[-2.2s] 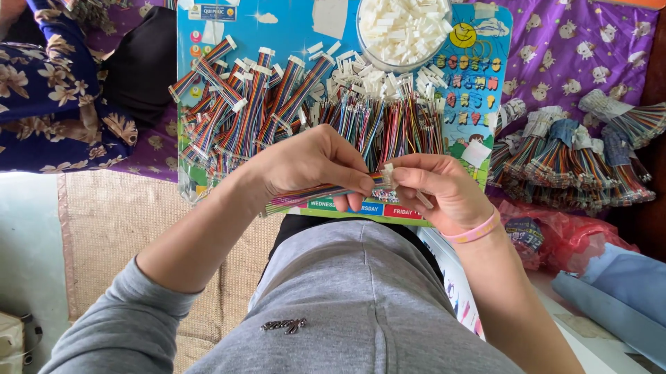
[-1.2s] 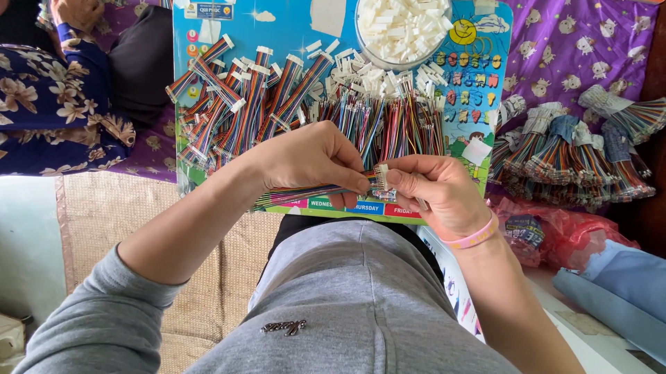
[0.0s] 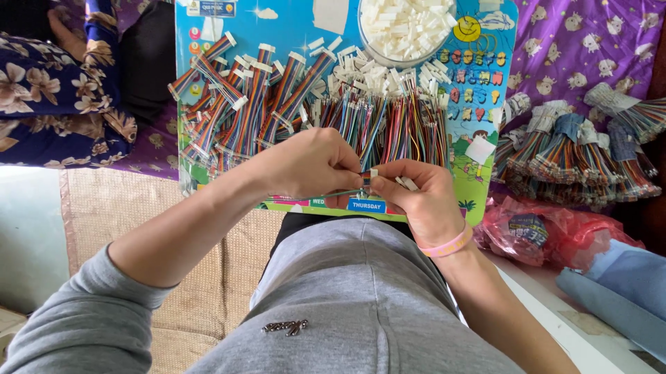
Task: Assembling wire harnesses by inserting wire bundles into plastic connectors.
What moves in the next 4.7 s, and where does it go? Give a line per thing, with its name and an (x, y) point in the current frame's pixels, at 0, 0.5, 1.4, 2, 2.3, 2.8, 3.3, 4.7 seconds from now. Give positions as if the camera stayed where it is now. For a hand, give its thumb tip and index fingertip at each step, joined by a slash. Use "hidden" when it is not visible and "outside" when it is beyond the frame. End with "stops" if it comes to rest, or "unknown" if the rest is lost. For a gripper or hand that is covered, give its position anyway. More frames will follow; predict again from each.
multicolored wire bundle: (317, 193) (347, 157) (333, 159) (315, 162) (309, 166) (207, 94) stops
white plastic connector: (374, 175) (389, 159) (399, 165) (390, 161) (382, 158) (283, 88) stops
left hand: (360, 178)/(358, 200) (380, 161)/(372, 156) (383, 174)/(363, 176) (376, 171)/(358, 176) (372, 169)/(354, 174) (289, 109)/(275, 84) (356, 161)/(348, 160) (365, 146)/(372, 160)
right hand: (373, 183)/(373, 177) (384, 168)/(385, 161) (396, 173)/(392, 167) (384, 166)/(384, 159) (380, 165)/(380, 156) (397, 162)/(398, 187) (364, 145)/(375, 154) (358, 165)/(358, 168)

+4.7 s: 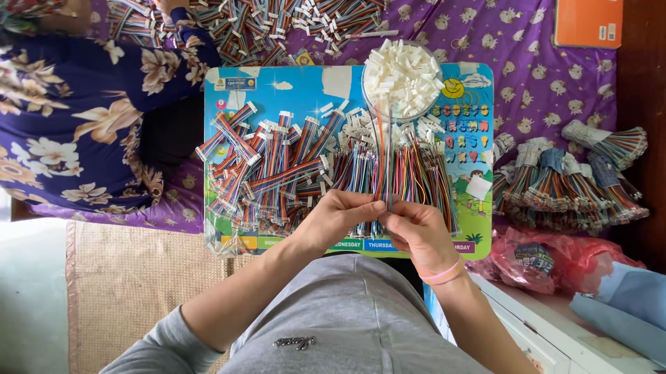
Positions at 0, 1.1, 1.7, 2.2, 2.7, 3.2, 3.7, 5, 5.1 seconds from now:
multicolored wire bundle: (384, 161) (362, 229) (355, 242) (356, 235) (352, 232) (353, 233) (357, 241) (332, 234) (333, 234)
left hand: (387, 204)/(394, 216) (394, 196)/(391, 208) (388, 203)/(387, 215) (385, 203)/(380, 219) (380, 204)/(377, 217) (376, 203)/(376, 213) (390, 214)/(386, 227) (373, 217)/(376, 220) (373, 219)/(376, 223)
right hand: (379, 219)/(379, 222) (389, 180)/(379, 177) (374, 190)/(370, 187) (386, 175)/(381, 189) (389, 171)/(390, 209) (391, 178)/(383, 190) (384, 177)/(379, 193) (383, 198)/(373, 181) (384, 199)/(376, 184)

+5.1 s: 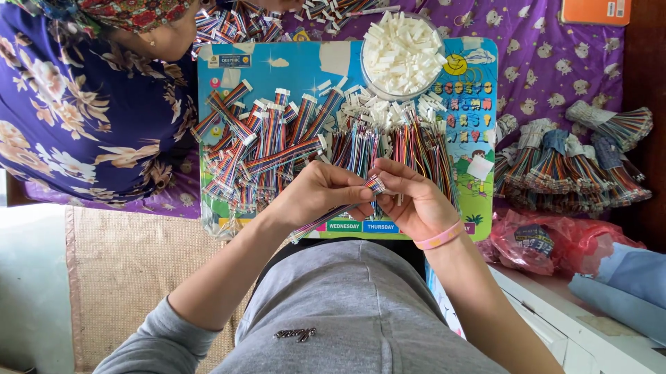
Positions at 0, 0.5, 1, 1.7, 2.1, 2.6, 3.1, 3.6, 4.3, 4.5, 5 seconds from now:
multicolored wire bundle: (331, 213) (330, 216) (318, 213) (316, 211) (314, 209) (315, 211) (315, 209) (319, 215) (311, 214) (310, 212) (317, 206)
white plastic connector: (379, 184) (379, 192) (384, 197) (377, 197) (374, 196) (368, 198) (375, 200) (373, 199) (370, 204) (370, 206) (373, 197)
left hand: (372, 197)/(375, 201) (374, 206)/(375, 211) (367, 213)/(370, 212) (363, 204)/(365, 207) (356, 204)/(360, 210) (357, 209)/(359, 217) (354, 193)/(357, 201) (355, 196)/(359, 207) (345, 195)/(356, 206) (345, 198)/(348, 208) (354, 193)/(347, 203)
right hand: (383, 177)/(376, 163) (376, 196)/(368, 186) (392, 201)/(382, 188) (386, 201)/(375, 189) (379, 201)/(375, 195) (368, 204)/(368, 198) (378, 205)/(377, 201) (372, 205)/(372, 201) (369, 207)/(367, 202) (370, 210)/(368, 207) (369, 203)/(369, 199)

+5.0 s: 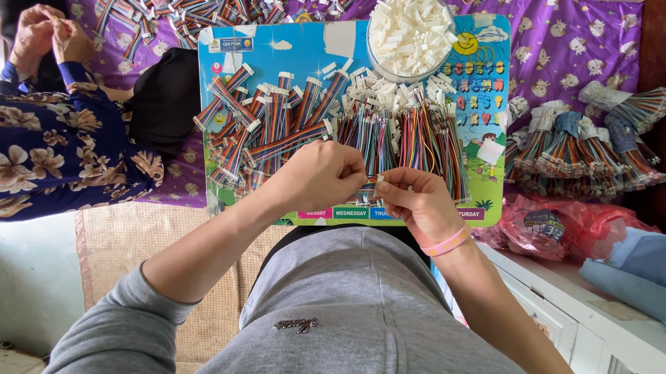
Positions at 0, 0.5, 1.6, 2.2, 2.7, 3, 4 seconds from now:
multicolored wire bundle: (323, 192) (324, 184) (325, 177) (282, 140) stops
white plastic connector: (380, 182) (382, 180) (377, 168) (304, 107) stops
left hand: (361, 177)/(354, 188) (364, 174)/(355, 188) (362, 173)/(352, 183) (360, 197)/(344, 199) (346, 201)/(326, 199) (362, 191)/(342, 199) (376, 179)/(396, 174)
right hand: (377, 187)/(377, 183) (379, 185)/(378, 179) (378, 173)/(376, 168) (390, 184)/(389, 194) (377, 184)/(375, 198) (361, 184)/(361, 208) (395, 198)/(378, 201)

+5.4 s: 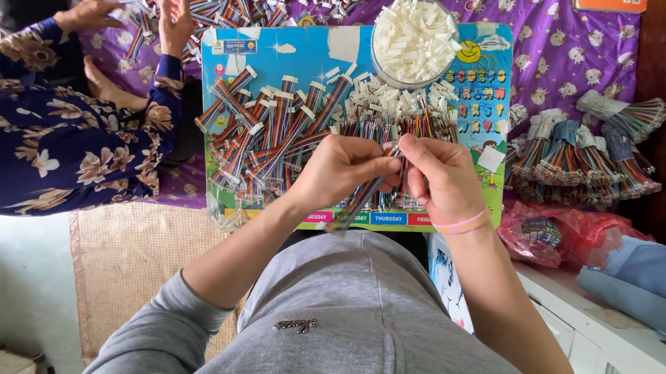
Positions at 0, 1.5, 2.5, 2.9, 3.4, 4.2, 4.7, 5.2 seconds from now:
multicolored wire bundle: (364, 191) (356, 207) (338, 209) (328, 201) (326, 198) (328, 199) (324, 201) (322, 201)
left hand: (398, 165)/(396, 175) (391, 179)/(392, 193) (382, 204)/(387, 206) (376, 202)/(378, 202) (378, 200)/(380, 200) (379, 203)/(377, 203) (374, 201)/(378, 201) (372, 199)/(377, 203)
right hand: (408, 139)/(399, 167) (396, 145)/(400, 189) (385, 199)/(376, 179) (401, 195)/(392, 180) (400, 192)/(390, 178) stops

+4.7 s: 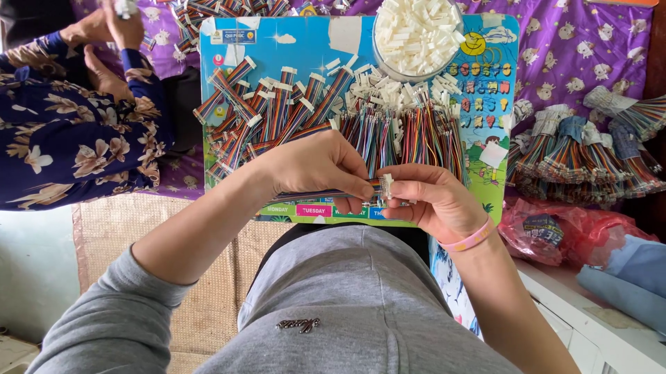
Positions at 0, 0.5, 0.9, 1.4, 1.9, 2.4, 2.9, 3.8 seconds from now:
right hand: (395, 188)/(382, 175) (394, 189)/(383, 175) (388, 190)/(384, 177) (388, 188)/(384, 179) (391, 192)/(386, 181) (396, 194)/(391, 185) (380, 191)/(384, 182) (373, 181)/(373, 176)

